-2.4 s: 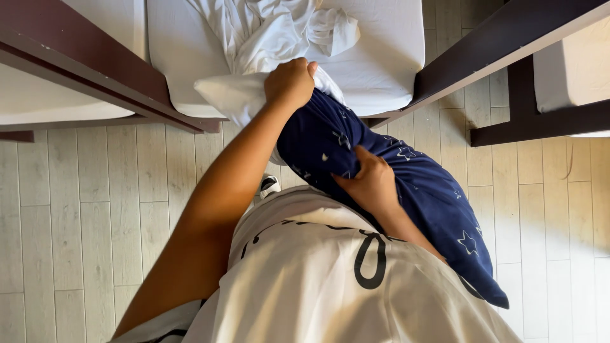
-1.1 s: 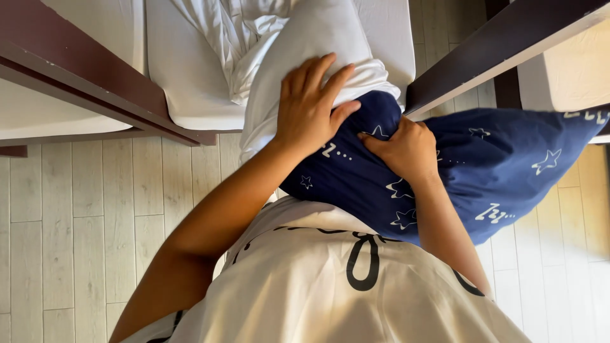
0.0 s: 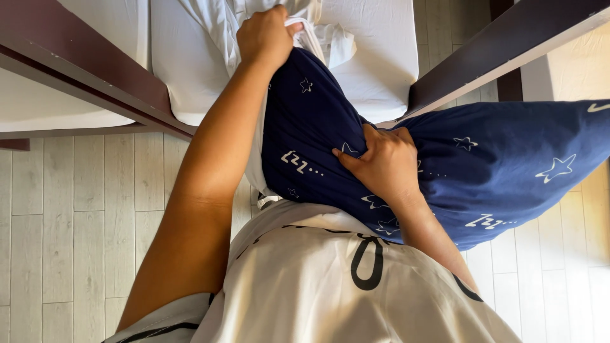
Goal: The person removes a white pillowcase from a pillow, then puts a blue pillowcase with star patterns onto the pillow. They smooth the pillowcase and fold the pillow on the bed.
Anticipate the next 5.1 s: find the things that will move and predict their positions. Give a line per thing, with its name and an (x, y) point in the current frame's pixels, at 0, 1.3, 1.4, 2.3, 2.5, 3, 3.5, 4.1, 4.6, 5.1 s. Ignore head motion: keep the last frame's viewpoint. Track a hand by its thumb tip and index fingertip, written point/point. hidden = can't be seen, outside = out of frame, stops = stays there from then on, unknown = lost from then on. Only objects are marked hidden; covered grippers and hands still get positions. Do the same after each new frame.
white pillowcase: (286, 33) (200, 91) (202, 103) (262, 112) (272, 116) (275, 115) (284, 128) (287, 139) (271, 105) (300, 88)
navy pillow with star pattern: (419, 167) (403, 81) (385, 75) (292, 34) stops
left hand: (302, 24)/(282, 22) (189, 103)/(187, 62) (178, 109)/(172, 68) (261, 102)/(263, 79) (269, 96)/(269, 83) (277, 91)/(279, 86) (285, 119)/(276, 115) (293, 107)/(288, 101) (237, 23)/(234, 12) (306, 116)/(291, 116)
right hand: (338, 150)/(368, 148) (458, 41)/(442, 35) (461, 25)/(442, 18) (284, 124)/(281, 110) (299, 113)/(293, 110) (315, 108)/(296, 105) (312, 108)/(300, 102) (309, 107)/(298, 102) (291, 138)/(294, 137) (331, 67)/(311, 71)

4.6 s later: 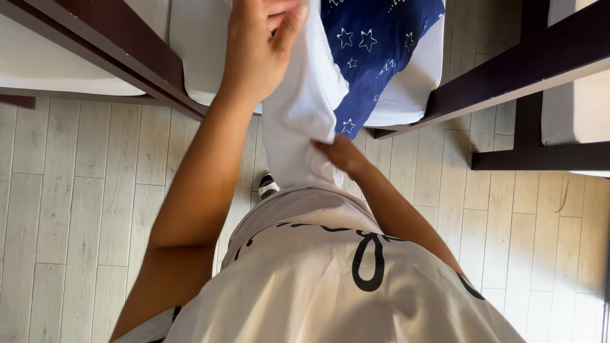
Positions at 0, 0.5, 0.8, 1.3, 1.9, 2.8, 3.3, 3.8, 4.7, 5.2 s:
white pillowcase: (303, 100) (336, 87) (326, 85) (327, 83) (328, 84) (329, 91) (339, 105) (321, 105) (320, 130) (329, 121)
left hand: (293, 9)/outside (337, 117)/(320, 113) (324, 92)/(328, 100) (328, 89)/(330, 111) (335, 106)/(318, 98) (357, 135)/(350, 121) (323, 113)/(318, 124) (308, 123)/(302, 111) (331, 105)/(315, 110) (311, 108)/(305, 98)
right hand: (312, 134)/(315, 133) (372, 70)/(350, 70) (353, 90)/(337, 95) (340, 107)/(333, 109) (349, 102)/(342, 101) (350, 96)/(358, 96) (399, 73)/(422, 61) (349, 101)/(348, 102) (361, 113)/(371, 78) (376, 90)/(368, 84)

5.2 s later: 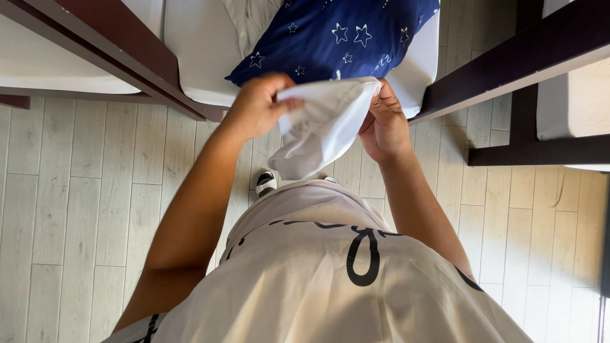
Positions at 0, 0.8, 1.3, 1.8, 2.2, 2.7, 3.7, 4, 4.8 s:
white pillowcase: (324, 122) (325, 114) (324, 114) (310, 128) (329, 117) (326, 141) (333, 108) (319, 108) (311, 107)
left hand: (305, 109)/(299, 100) (303, 89)/(310, 79) (285, 103)/(297, 84) (301, 106)/(312, 101) (266, 85)/(261, 90) (337, 116)/(348, 102) (249, 113)/(236, 94) (214, 84)/(202, 88) (194, 81)/(189, 65)
right hand: (370, 90)/(362, 85) (379, 92)/(369, 93) (374, 92)/(364, 92) (357, 105)/(357, 103) (409, 108)/(407, 107) (351, 110)/(348, 109) (459, 100)/(461, 108) (439, 85)/(439, 95) (440, 76)/(436, 87)

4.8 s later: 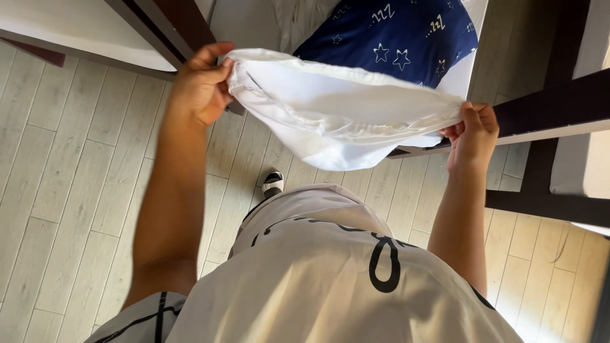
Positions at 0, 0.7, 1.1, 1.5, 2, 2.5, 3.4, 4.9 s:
white pillowcase: (338, 110) (352, 124) (337, 118) (358, 130) (356, 138) (361, 140) (388, 140) (397, 142)
left hand: (233, 65)/(231, 50) (236, 97)/(239, 90) (232, 82)/(230, 77) (321, 97)/(323, 97) (383, 120)/(388, 119) (387, 119)/(385, 125) (368, 118)/(366, 122) (329, 150)/(325, 124)
right hand: (469, 102)/(463, 112) (478, 113)/(476, 120) (476, 100)/(470, 105) (411, 106)/(407, 107) (405, 112)/(401, 115) (415, 117)/(416, 119) (485, 126)/(476, 130) (515, 122)/(519, 132)

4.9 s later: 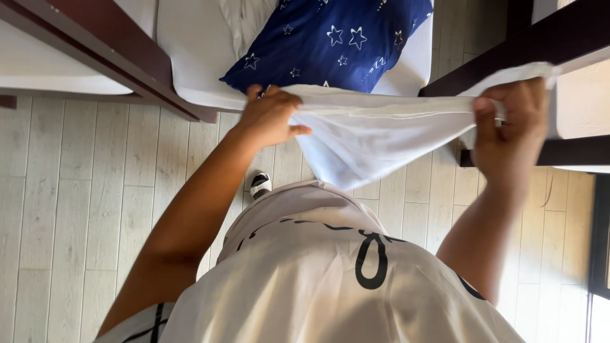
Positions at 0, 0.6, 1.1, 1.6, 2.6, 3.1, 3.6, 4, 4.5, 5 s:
white pillowcase: (372, 129) (373, 127) (371, 131) (375, 119) (364, 111) (364, 107) (339, 103) (347, 108) (371, 116) (374, 129)
navy pillow with star pattern: (339, 34) (339, 34) (339, 34) (339, 34) (339, 34) (339, 34) (339, 34) (339, 34) (329, 28) (320, 17)
left hand: (306, 146)/(298, 120) (360, 112)/(371, 112) (364, 119)/(358, 130) (292, 96)/(282, 103) (264, 90)/(258, 85) (253, 79)/(247, 80) (237, 83)/(224, 61) (244, 125)/(251, 118) (288, 112)/(261, 116) (319, 75)/(309, 71)
right hand: (482, 94)/(487, 103) (402, 106)/(406, 104) (392, 123)/(396, 122) (447, 108)/(456, 111) (471, 90)/(480, 91) (467, 95)/(473, 89) (454, 75)/(460, 68) (456, 68)/(463, 63) (440, 126)/(439, 117) (447, 146)/(446, 141)

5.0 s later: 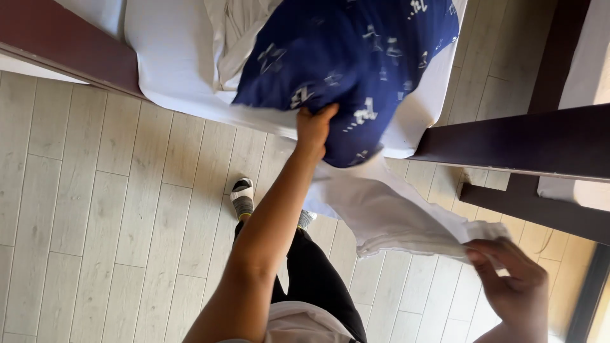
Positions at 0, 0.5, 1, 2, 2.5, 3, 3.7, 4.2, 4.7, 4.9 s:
white pillowcase: (391, 212) (321, 167) (298, 139) (301, 58) (311, 44) (310, 51) (297, 75) (305, 60) (325, 42) (341, 84)
navy pillow with star pattern: (348, 57) (306, 46) outside stops
left hand: (335, 105)/(323, 94) (198, 32)/(169, 6) (309, 169)/(303, 140) (152, 58)/(143, 52) (216, 37)/(206, 35) (278, 124)/(267, 127) (192, 132)/(194, 130) (213, 77)/(215, 82) outside (167, 72)/(165, 71)
right hand: (474, 251)/(474, 242) (452, 235)/(447, 221) (318, 161)/(320, 153) (497, 75)/(505, 73) (407, 66)/(421, 62) (332, 107)/(331, 110) (394, 105)/(399, 96) (412, 60)/(399, 64) outside (505, 75)/(509, 62)

